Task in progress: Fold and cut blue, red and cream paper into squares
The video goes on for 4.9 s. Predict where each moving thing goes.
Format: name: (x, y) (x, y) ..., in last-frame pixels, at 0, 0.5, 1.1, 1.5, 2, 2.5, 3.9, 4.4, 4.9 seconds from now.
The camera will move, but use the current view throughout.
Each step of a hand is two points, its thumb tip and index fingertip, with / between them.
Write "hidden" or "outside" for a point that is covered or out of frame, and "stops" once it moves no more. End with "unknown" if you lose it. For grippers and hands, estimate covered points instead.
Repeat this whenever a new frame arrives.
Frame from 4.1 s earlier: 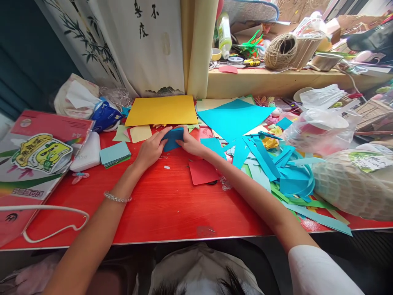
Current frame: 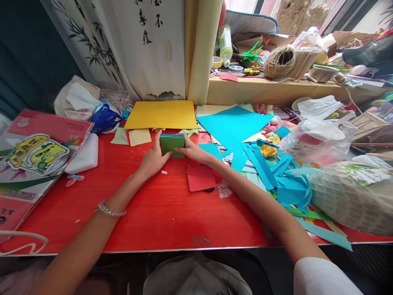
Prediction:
small blue paper squares: (173, 136) (172, 138) (171, 141) (170, 143) (172, 145) (173, 149) (173, 145) hidden hidden
stack of green and light blue paper squares: (173, 146) (174, 147) (171, 145) (170, 145) (172, 146) (173, 151) (173, 148) (136, 145) (131, 150)
red paper square: (201, 177) (201, 177) (201, 177) (201, 177) (201, 177) (201, 177) (201, 177) (201, 177) (205, 162)
right hand: (175, 148)/(174, 136) (180, 134)/(172, 136) (174, 153)/(170, 139) (174, 146)/(170, 138) (175, 148)/(169, 136) (177, 149)/(166, 148) (177, 148)/(169, 147) (192, 155)/(189, 142) (206, 157)/(206, 159)

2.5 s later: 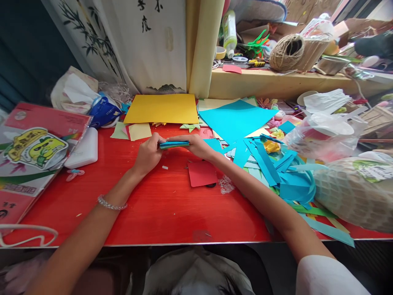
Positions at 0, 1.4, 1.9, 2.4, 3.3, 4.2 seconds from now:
stack of green and light blue paper squares: (174, 146) (174, 143) (136, 140) (130, 145) (122, 153) (122, 153)
red paper square: (202, 173) (202, 173) (202, 173) (206, 157) (293, 238) (206, 152)
blue paper offcut: (214, 145) (214, 145) (214, 145) (214, 145) (248, 120) hidden
left hand: (164, 146)/(164, 144) (166, 145)/(166, 144) (136, 136)/(134, 132) unknown
right hand: (178, 144)/(166, 142) (178, 143)/(170, 142) (193, 149)/(191, 137) (208, 152)/(208, 154) (285, 213)/(277, 223) (218, 142)/(219, 145)

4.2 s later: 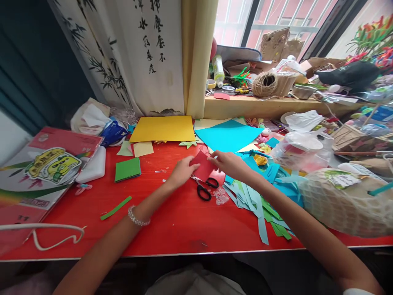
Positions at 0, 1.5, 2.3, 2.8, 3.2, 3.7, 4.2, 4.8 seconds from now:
red paper square: (202, 166) (175, 161) (175, 161) (175, 161) (175, 161) (175, 161) hidden hidden
large blue paper sheets: (228, 136) (227, 131) (277, 78) (279, 54) (287, 46) (272, 48) (310, 28) (269, 51)
large cream paper sheets: (208, 124) (208, 124) (208, 124) (228, 135) (226, 110) (199, 92) (192, 135) (183, 199)
left hand: (200, 163)/(199, 164) (237, 150)/(228, 147) (209, 135)/(218, 131) (213, 140)/(217, 142) (213, 114)/(209, 122) (182, 104)/(180, 111) unknown
right hand: (212, 157)/(213, 160) (243, 130)/(242, 131) (281, 99)/(274, 95) (298, 85)/(285, 92) (300, 75)/(291, 91) (287, 81)/(278, 77) (286, 115)/(304, 98) (286, 91)/(305, 73)

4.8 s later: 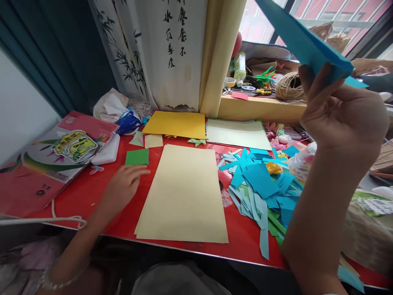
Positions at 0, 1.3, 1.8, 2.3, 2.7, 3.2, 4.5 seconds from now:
large blue paper sheets: (304, 43) hidden hidden (337, 38) (330, 43) (339, 48) (386, 35)
large yellow paper sheets: (176, 125) (176, 125) (182, 118) (181, 117) (178, 120) stops

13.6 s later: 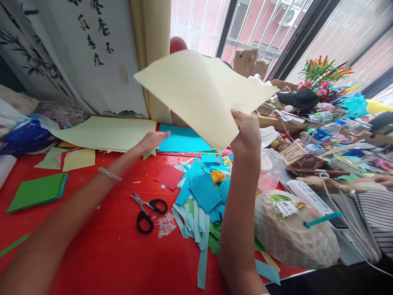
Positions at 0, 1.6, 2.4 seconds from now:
large cream paper sheets: (206, 92) (196, 145) (194, 146)
left hand: (170, 133)/(171, 138) (183, 145)/(182, 145) (173, 169)/(172, 166)
right hand: (232, 109)/(226, 104) (215, 145)/(218, 143) (196, 138)/(202, 141)

